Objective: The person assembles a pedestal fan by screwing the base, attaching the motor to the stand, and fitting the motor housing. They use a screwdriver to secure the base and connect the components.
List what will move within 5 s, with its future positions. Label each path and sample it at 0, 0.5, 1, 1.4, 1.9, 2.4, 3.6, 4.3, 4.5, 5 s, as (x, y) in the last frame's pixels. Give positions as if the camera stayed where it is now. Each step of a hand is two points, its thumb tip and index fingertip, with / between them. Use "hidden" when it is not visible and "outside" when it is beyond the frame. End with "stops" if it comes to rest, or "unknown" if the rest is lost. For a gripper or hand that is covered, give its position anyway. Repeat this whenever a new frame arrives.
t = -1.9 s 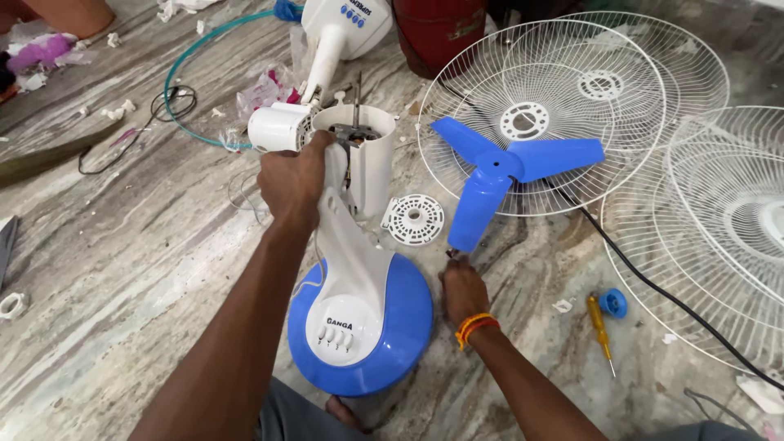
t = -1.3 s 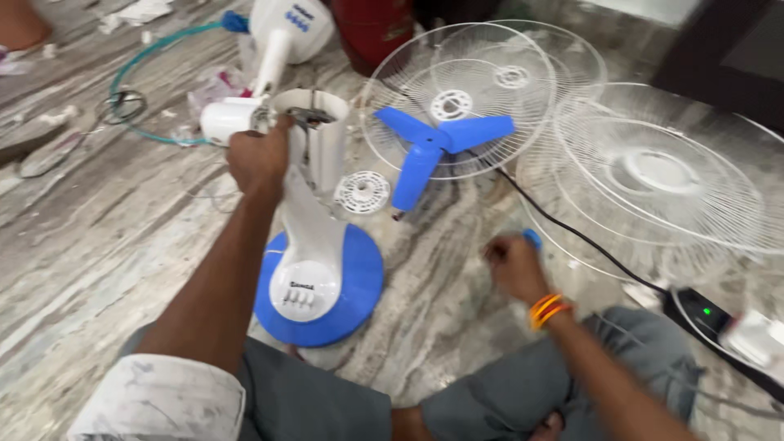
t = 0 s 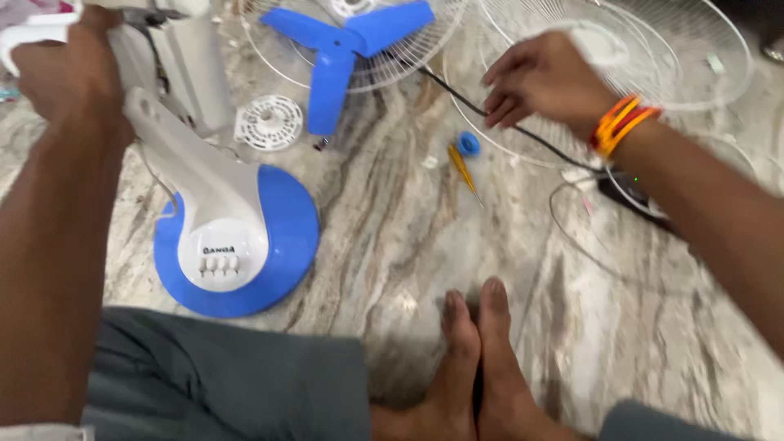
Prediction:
white fan with motor housing and blue base: (184, 159) (179, 152) (176, 128) (168, 133) (152, 128) (134, 122) (102, 133) (71, 119) (80, 123) (66, 128)
blue three-blade fan propeller: (337, 43) (337, 43) (337, 43) (337, 43) (337, 43) (337, 43) (308, 26) outside outside outside
white wire rear fan grille: (353, 10) (353, 10) (353, 10) (353, 10) (353, 10) (353, 10) (353, 10) (353, 10) (353, 10) outside
left hand: (110, 26)/(73, 37) (103, 15)/(89, 53) (109, 8)/(108, 62) (99, 4)/(84, 49) outside/(140, 32) outside/(66, 1) (65, 32)/(33, 5) (38, 38)/(10, 4) (44, 47)/(31, 18) (14, 72)/outside
right hand: (500, 85)/(490, 95) outside/(273, 44) (151, 9)/(194, 52) (153, 12)/(184, 50) (135, 7)/(155, 39) outside (300, 100)/(335, 126) (330, 13)/(334, 34) outside (383, 67)/(400, 86)

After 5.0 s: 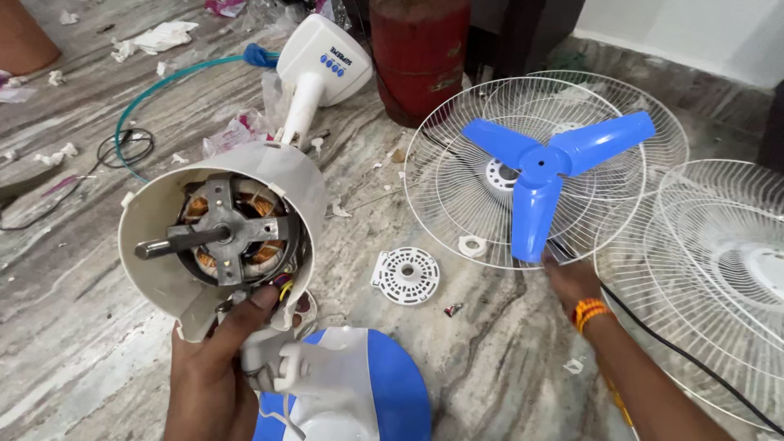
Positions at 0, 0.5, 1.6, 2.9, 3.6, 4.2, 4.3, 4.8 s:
white fan with motor housing and blue base: (279, 355) (221, 376) (158, 398) (238, 355) (266, 361) (310, 321) (325, 321) (332, 347)
white wire rear fan grille: (508, 174) (508, 158) (576, 143) stops
metal bolt: hidden hidden hidden hidden (306, 360) (362, 342) (384, 345) (374, 384)
left hand: (263, 301)/(250, 258) (185, 322)/(179, 288) (68, 342)/(128, 340) (203, 286)/(214, 271) (251, 306)/(248, 273) (237, 282)/(277, 243) (238, 286)/(288, 250) (241, 302)/(307, 263)
right hand: (543, 256)/(557, 278) (547, 234)/(538, 247) (454, 234)/(460, 232) (429, 279)/(432, 276) (322, 368)/(322, 357) (386, 364)/(380, 341) (409, 362)/(399, 336) (389, 410)/(386, 390)

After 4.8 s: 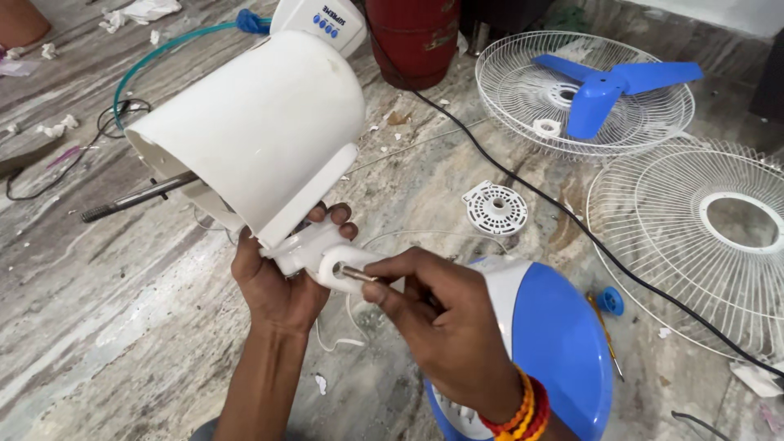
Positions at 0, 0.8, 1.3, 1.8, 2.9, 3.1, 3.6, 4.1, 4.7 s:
white fan with motor housing and blue base: (325, 257) (342, 232) (346, 233) (381, 231) (391, 233) (400, 239) (398, 244) (406, 242) (394, 243)
metal bolt: (358, 274) (359, 247) (366, 244) (400, 244) hidden hidden (422, 258) (429, 257) (429, 261)
left hand: (244, 215)/(300, 186) (267, 188)/(338, 162) (271, 197)/(335, 164) (308, 197)/(370, 167) (332, 208)/(394, 177) (335, 211)/(403, 183) (326, 207)/(396, 181) (330, 214)/(398, 180) (320, 211)/(388, 177)
right hand: (371, 293)/(369, 280) (367, 258)/(374, 256) (366, 254)/(376, 247) (395, 253)/(408, 252) (399, 244)/(433, 261) (411, 243)/(433, 241) (423, 270)/(429, 247) (437, 270)/(448, 255) (442, 276)/(440, 254)

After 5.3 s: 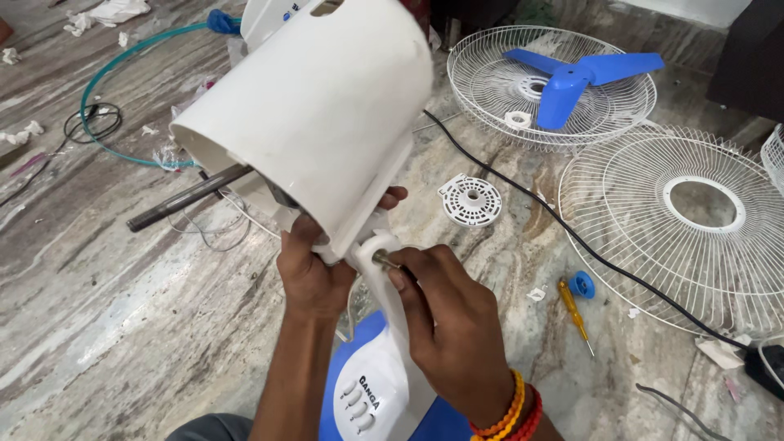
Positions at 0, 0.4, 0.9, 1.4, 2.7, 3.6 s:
white fan with motor housing and blue base: (365, 249) (346, 243) (336, 237) (345, 236) (357, 228) (354, 225)
metal bolt: (386, 261) (361, 253) (355, 253) (364, 253) (384, 250) (368, 237)
left hand: (315, 212)/(359, 173) (303, 203)/(326, 159) (266, 192)/(330, 155) (284, 191)/(342, 158) (316, 170)/(361, 153) (316, 168)/(357, 158)
right hand: (399, 273)/(394, 255) (370, 272)/(368, 256) (366, 269)/(364, 258) (373, 270)/(374, 258) (391, 267)/(391, 255) (376, 245)/(377, 236)

